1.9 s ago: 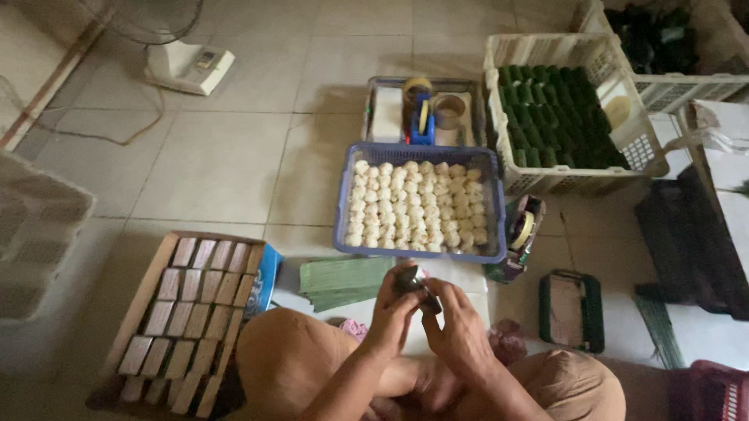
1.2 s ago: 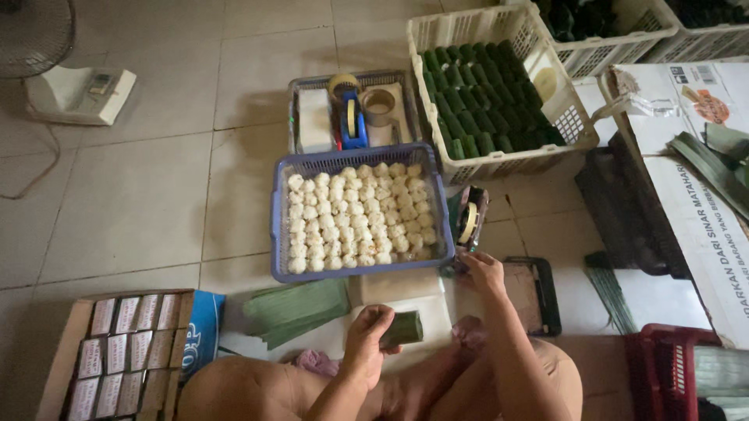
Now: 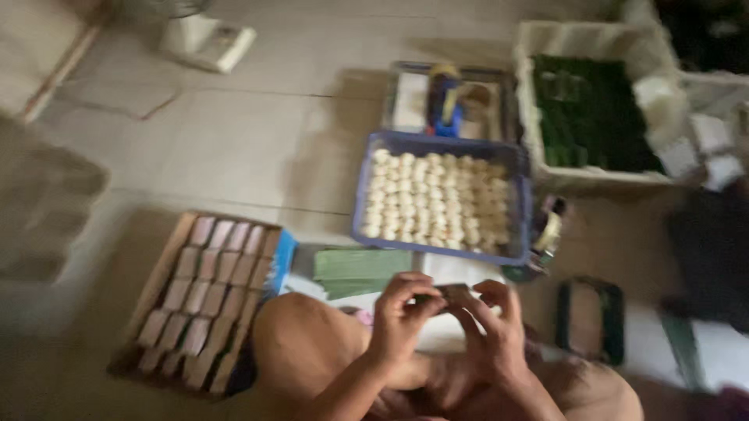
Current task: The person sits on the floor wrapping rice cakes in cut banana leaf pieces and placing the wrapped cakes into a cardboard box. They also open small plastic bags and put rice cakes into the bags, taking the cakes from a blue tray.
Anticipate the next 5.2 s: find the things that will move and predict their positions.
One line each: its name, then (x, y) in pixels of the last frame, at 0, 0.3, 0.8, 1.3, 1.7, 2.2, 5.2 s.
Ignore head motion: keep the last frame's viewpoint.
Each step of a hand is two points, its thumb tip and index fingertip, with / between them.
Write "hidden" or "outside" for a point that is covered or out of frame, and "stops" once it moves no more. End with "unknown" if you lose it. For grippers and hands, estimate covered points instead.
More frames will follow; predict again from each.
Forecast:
labelled leaf-wrapped rice cake: (447, 295) (415, 312) (206, 308) (168, 375) (171, 370) (174, 363) (174, 363)
thin translucent plastic sheet: hidden hidden hidden hidden hidden (440, 318) (450, 240)
left hand: (444, 304)/(436, 294) (426, 320)/(417, 309) (245, 303)/(228, 292) (197, 365)/(191, 355) (214, 326)/(195, 321) (416, 302)/(396, 299) (447, 248)/(450, 245)
right hand: (459, 310)/(461, 286) (443, 305)/(433, 289) (398, 279)/(397, 240) (424, 271)/(426, 250) (460, 278)/(460, 262) (473, 316)/(473, 309) (443, 251)/(444, 238)

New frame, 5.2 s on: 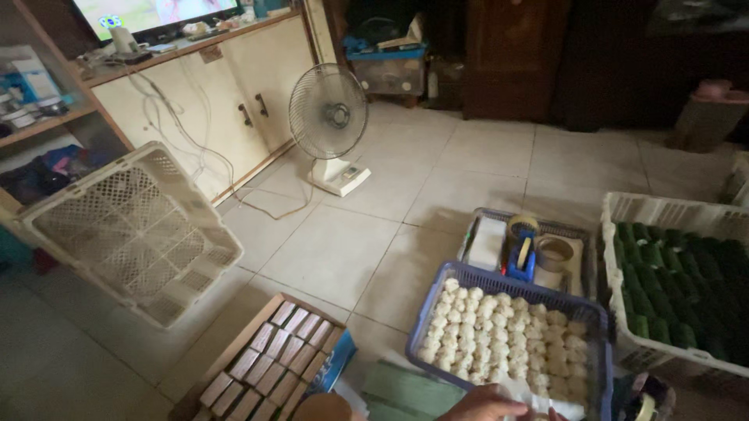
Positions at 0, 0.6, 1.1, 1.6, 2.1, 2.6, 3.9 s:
white rice cake: hidden hidden hidden hidden hidden (469, 418) (479, 400)
thin translucent plastic sheet: (524, 400) (500, 380) (481, 382) (495, 388) outside (470, 410) (484, 388)
left hand: (518, 408)/(523, 406) (491, 370)/(499, 355) (485, 392)/(475, 360) (479, 380)/(494, 370) (463, 394)/(494, 401) (450, 388)/(495, 407) (456, 363)/(496, 365)
right hand: (514, 412)/(518, 397) (499, 406)/(505, 382) (502, 401)/(510, 387) (523, 406)/(522, 385) outside/(496, 419) outside outside/(536, 420)

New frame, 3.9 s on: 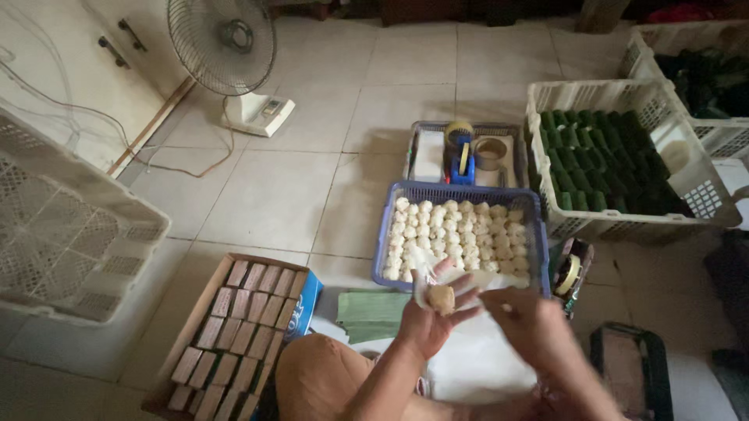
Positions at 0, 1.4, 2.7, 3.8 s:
white rice cake: (441, 298) (472, 305) (507, 345) (462, 333)
thin translucent plastic sheet: (445, 287) (469, 297) (496, 336) hidden
cut banana leaf piece: (374, 312) (374, 312) (389, 307) (462, 333)
left hand: (416, 273)/(451, 265) (467, 297)/(462, 286) (353, 303)/(345, 300) (457, 305)/(462, 296)
right hand: (488, 308)/(491, 300) (477, 309)/(489, 285) (488, 320)/(489, 313) (468, 328)/(466, 333)

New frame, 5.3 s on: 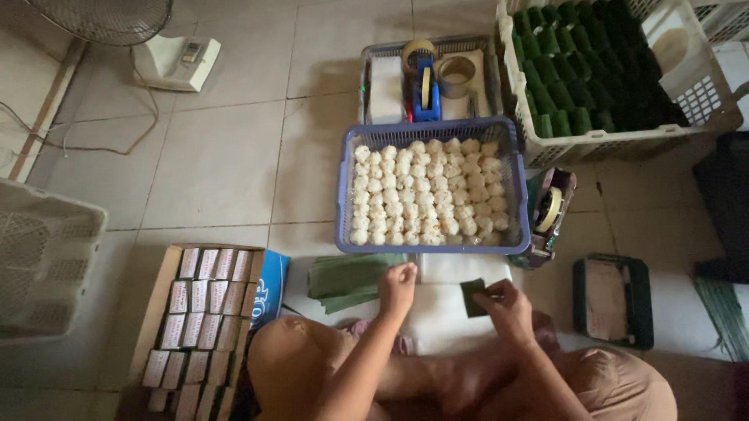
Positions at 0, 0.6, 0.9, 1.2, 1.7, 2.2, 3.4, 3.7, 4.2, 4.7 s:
white rice cake: (475, 298) (468, 274) (466, 266) (474, 262) (470, 251) (459, 257) (451, 300) (452, 301) (454, 300) (448, 292)
cut banana leaf piece: (475, 298) (470, 272) (467, 266) (474, 265) (466, 264) (459, 272) (474, 308) (475, 310) (475, 309) (464, 304)
small clear plastic bag: (451, 268) (432, 269) (430, 268) (409, 272) (463, 252) (459, 253) (457, 302) (458, 304) (459, 302) (452, 295)
left hand: (418, 265)/(413, 262) (416, 260)/(417, 262) (421, 274)/(422, 265) (385, 263)/(380, 266) (438, 249)/(447, 245) (463, 262)/(467, 246) (460, 297)/(460, 278) (461, 298)/(463, 277) (463, 295)/(464, 276) (457, 288)/(456, 268)
right hand: (476, 298)/(487, 291) (459, 272)/(468, 262) (459, 264)/(469, 252) (462, 256)/(473, 245) (487, 252)/(495, 240) (480, 264)/(483, 249) (581, 292)/(592, 286) (587, 289)/(592, 282) (589, 282)/(592, 279) (586, 278)/(594, 272)

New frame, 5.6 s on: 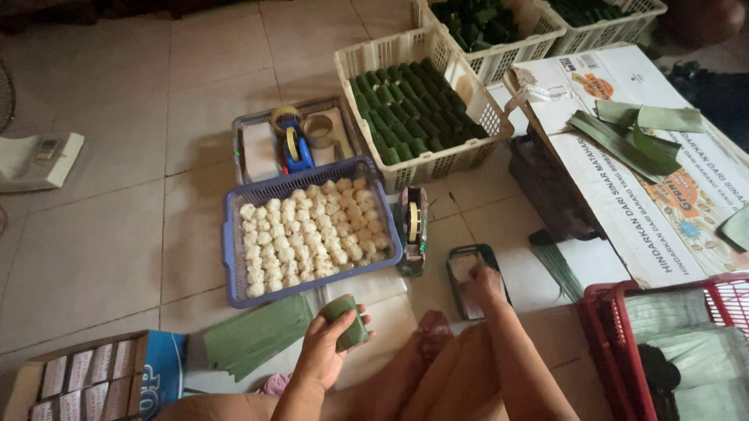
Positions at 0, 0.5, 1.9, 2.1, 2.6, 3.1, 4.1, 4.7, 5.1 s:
white rice cake: (344, 323) (346, 325) (299, 338) (290, 349) (292, 353) (300, 343) (310, 333) (304, 327) (313, 323)
cut banana leaf piece: (344, 323) (346, 325) (299, 338) (290, 349) (292, 353) (300, 343) (308, 332) (302, 327) (313, 323)
small clear plastic bag: (344, 323) (346, 325) (299, 338) (290, 349) (292, 353) (300, 343) (308, 332) (302, 327) (313, 323)
small printed paper label: hidden hidden hidden (369, 350) (368, 335) (366, 321) (322, 314) (308, 316) (313, 313)
left hand: (349, 314)/(351, 299) (351, 316)/(352, 301) (306, 330)/(297, 314) (295, 341)/(287, 325) (295, 345)/(288, 329) (304, 334)/(298, 318) (320, 329)/(305, 302) (315, 319)/(304, 302) (321, 315)/(309, 294)
right hand: (459, 282)/(470, 270) (459, 285)/(470, 274) (370, 351)/(373, 352) (368, 340)/(370, 340) (370, 315)/(366, 314) (364, 332)/(364, 325) (336, 315)/(339, 308) (318, 350)/(316, 305) (334, 331)/(331, 306)

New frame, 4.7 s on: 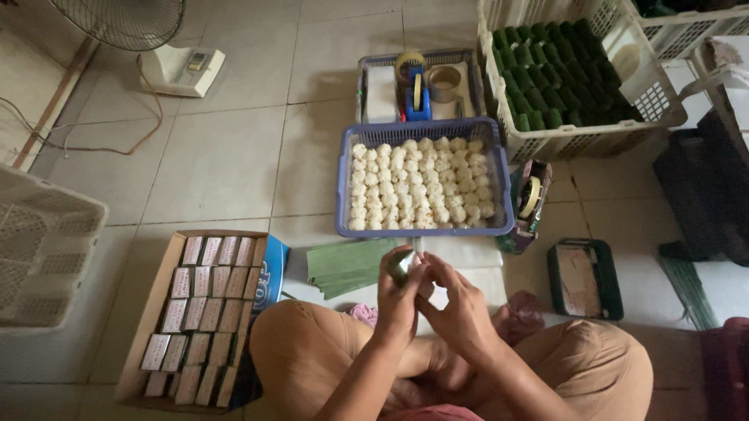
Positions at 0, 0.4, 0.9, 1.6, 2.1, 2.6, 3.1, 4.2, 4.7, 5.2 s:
white rice cake: (408, 270) (417, 268) (430, 265) (464, 273) (469, 265) (459, 260) (428, 294) (158, 390) stops
cut banana leaf piece: (406, 270) (417, 268) (430, 265) (464, 273) (469, 265) (459, 260) (428, 294) (158, 390) stops
small clear plastic bag: (406, 270) (417, 268) (430, 265) (464, 273) (469, 265) (459, 260) (428, 294) (158, 390) stops
small printed paper label: (414, 262) (418, 260) hidden hidden hidden (465, 256) hidden hidden hidden (162, 389)
left hand: (418, 266)/(408, 248) (426, 264)/(416, 241) (428, 272)/(428, 254) (447, 268)/(448, 266) (457, 267)/(456, 259) (456, 278)/(460, 267) (436, 295)/(434, 290) (188, 373)/(178, 368) (220, 313)/(201, 310) (413, 300)/(397, 297)
right hand: (420, 295)/(429, 253) (436, 282)/(438, 259) (450, 288)/(440, 258) (519, 228)/(515, 227) (525, 251)/(525, 251) (469, 267)/(474, 243) (458, 284)/(448, 267) (426, 266)/(421, 244) (487, 273)/(489, 261) (447, 291)/(449, 284)

